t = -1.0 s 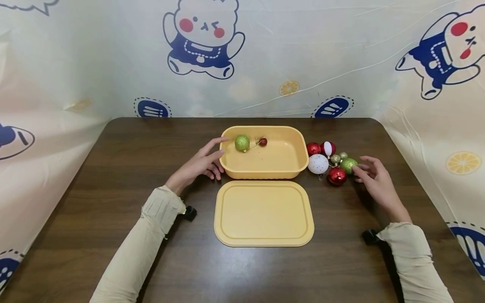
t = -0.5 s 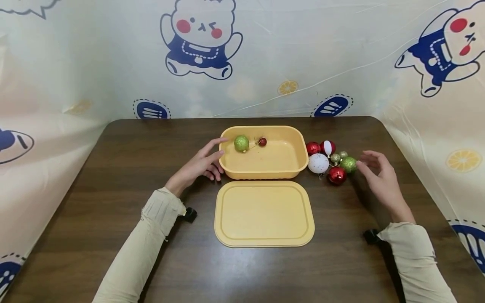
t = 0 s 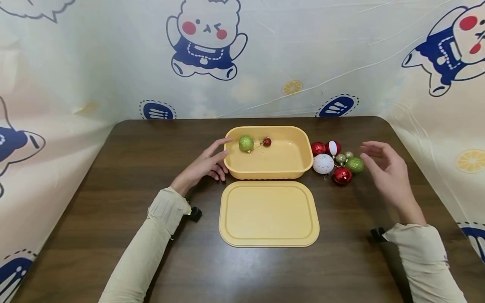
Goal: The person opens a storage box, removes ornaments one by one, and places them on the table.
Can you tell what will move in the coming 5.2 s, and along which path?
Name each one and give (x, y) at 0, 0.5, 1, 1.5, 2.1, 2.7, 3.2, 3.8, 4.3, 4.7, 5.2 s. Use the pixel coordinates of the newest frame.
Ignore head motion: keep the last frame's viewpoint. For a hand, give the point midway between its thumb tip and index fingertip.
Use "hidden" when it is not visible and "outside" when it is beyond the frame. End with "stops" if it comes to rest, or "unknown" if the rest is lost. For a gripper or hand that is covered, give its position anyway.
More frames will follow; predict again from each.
small dark red ball ornament: (267, 142) (267, 142) (267, 142) (267, 142) (267, 142) (265, 143) (266, 168) (267, 168) (267, 163) (270, 155) (281, 155)
right hand: (356, 150) (323, 142) (292, 135) (274, 132) (259, 145) (259, 148) (256, 155) (255, 166) (257, 158) (261, 153) (270, 154)

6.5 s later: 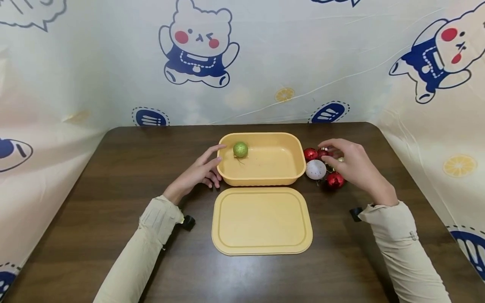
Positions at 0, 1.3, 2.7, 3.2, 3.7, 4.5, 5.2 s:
small dark red ball ornament: (324, 155) (333, 157) hidden (331, 155) stops
right hand: (314, 154) (328, 156) (281, 146) (247, 146) (228, 151) (226, 158) (226, 159)

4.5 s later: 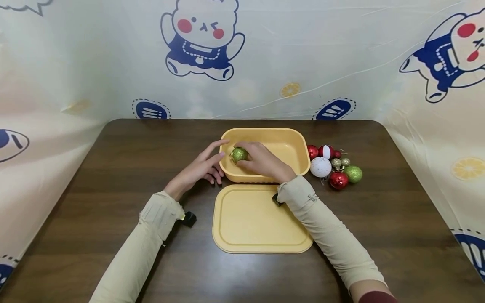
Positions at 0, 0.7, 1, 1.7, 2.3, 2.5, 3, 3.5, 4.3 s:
green glitter ball ornament: (239, 155) (239, 155) (240, 155) (239, 148) (264, 137) (271, 144) (305, 145) (326, 141) (339, 138)
right hand: (228, 154) (228, 155) (228, 155) (227, 147) (253, 138) (261, 143) (295, 146) (320, 142) (332, 136)

